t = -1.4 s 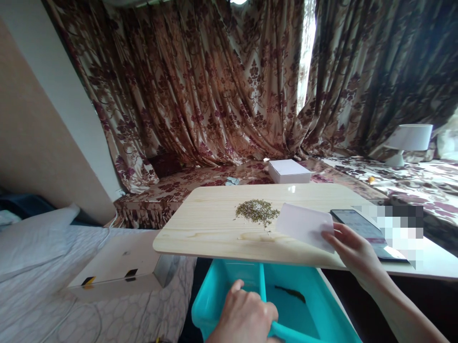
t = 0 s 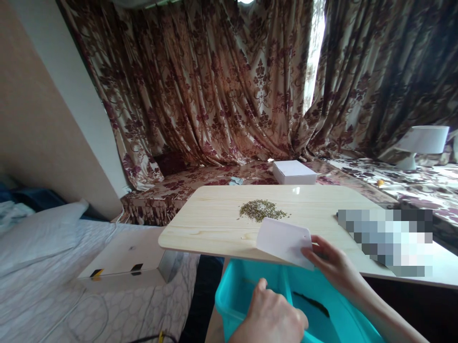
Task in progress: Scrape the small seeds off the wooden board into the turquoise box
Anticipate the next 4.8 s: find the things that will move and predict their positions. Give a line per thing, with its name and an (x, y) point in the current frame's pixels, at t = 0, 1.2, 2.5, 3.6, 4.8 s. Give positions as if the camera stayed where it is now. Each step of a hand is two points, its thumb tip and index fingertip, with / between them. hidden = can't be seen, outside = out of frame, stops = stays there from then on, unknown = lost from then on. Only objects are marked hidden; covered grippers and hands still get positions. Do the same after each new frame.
translucent white plastic scraper: (284, 242) (287, 221) (302, 225) (299, 225) (298, 233)
turquoise two-compartment box: (292, 303) (271, 293) (267, 298) (263, 298) (257, 300)
left hand: outside/(294, 334) (271, 320)/(273, 323) (267, 324)/(272, 325) (265, 324)/(266, 321) (263, 337)/(260, 322)
right hand: (303, 247)/(299, 243) (302, 226)/(303, 224) (318, 226)/(317, 223) (315, 228)/(315, 224) (315, 235)/(313, 233)

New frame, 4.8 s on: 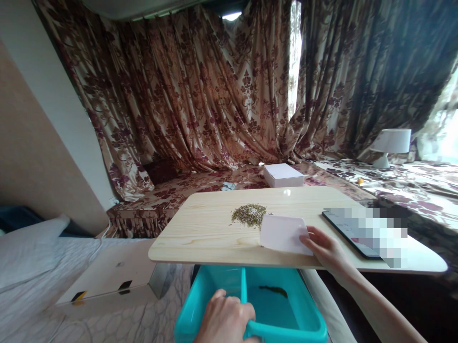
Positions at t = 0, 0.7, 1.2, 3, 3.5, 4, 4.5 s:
translucent white plastic scraper: (285, 234) (306, 224) (284, 219) (280, 221) (274, 219) (274, 220) (275, 224)
turquoise two-compartment box: (249, 305) (254, 303) (258, 302) hidden (257, 302) (251, 302) (242, 300)
right hand: (299, 235)/(298, 233) (322, 228)/(322, 224) (296, 219)/(296, 218) (293, 221)/(294, 218) (287, 221)/(287, 217) stops

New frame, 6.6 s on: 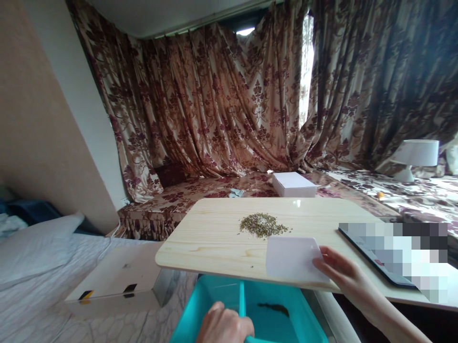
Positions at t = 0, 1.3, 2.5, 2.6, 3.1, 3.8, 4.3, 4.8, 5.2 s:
translucent white plastic scraper: (294, 259) (312, 241) (304, 243) (305, 244) (295, 243) (285, 258) (310, 235) (302, 231) (302, 231)
turquoise two-compartment box: (247, 314) (300, 326) (302, 328) (303, 328) (304, 327) (305, 329) (283, 330) (257, 325) (258, 327)
left hand: (254, 342)/(251, 339) outside outside outside outside outside outside outside outside
right hand: (314, 257)/(311, 254) (329, 244)/(330, 240) (322, 246)/(318, 244) (323, 248)/(321, 246) (311, 248)/(311, 245) (302, 258)/(298, 256) (326, 239)/(325, 235) (317, 234)/(316, 229) (316, 235)/(315, 229)

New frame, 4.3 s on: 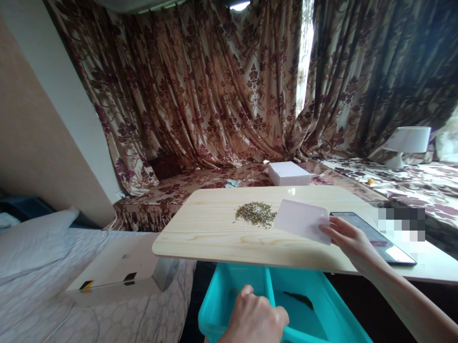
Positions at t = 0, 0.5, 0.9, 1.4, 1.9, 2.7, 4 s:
turquoise two-compartment box: (275, 307) (251, 304) (252, 305) (251, 305) (250, 303) (249, 305) (249, 307)
left hand: outside/(278, 329) (258, 340)/(254, 333) outside/(257, 337) outside/(255, 340) outside/(252, 335) outside/(253, 332) outside/(253, 331)
right hand: (318, 224)/(318, 220) (310, 219)/(310, 215) stops

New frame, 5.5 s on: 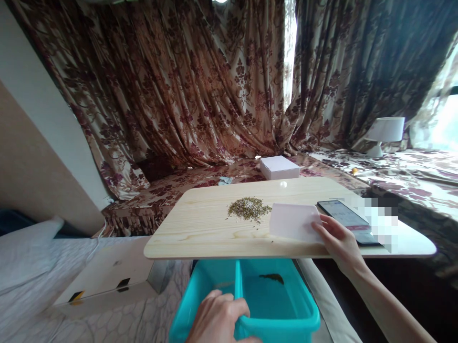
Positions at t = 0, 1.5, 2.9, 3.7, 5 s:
translucent white plastic scraper: (295, 222) (270, 219) (289, 219) (282, 213) (282, 216)
left hand: outside/(248, 321) (246, 342)/(240, 323) outside/(251, 331) outside/(248, 319) (245, 338)/(242, 319)
right hand: (313, 222)/(312, 217) (284, 217)/(284, 213) (304, 220)/(304, 215) (293, 215)/(295, 210) (294, 216)/(295, 212)

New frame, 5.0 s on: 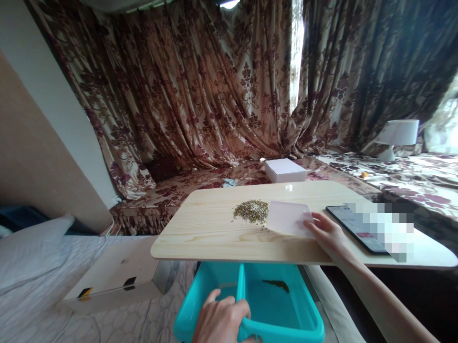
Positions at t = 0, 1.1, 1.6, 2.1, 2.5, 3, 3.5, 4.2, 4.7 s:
translucent white plastic scraper: (290, 219) (289, 222) (288, 228) (287, 231) (286, 241) (287, 221) (281, 220) stops
left hand: outside/(249, 323) (251, 342)/(247, 321) (250, 340)/(247, 320) (247, 338)/(245, 322) stops
right hand: (303, 220)/(304, 216) (304, 223)/(304, 218) (304, 229)/(304, 224) (303, 233)/(303, 226) (305, 236)/(300, 230) (302, 222)/(303, 218) (295, 219)/(295, 215) stops

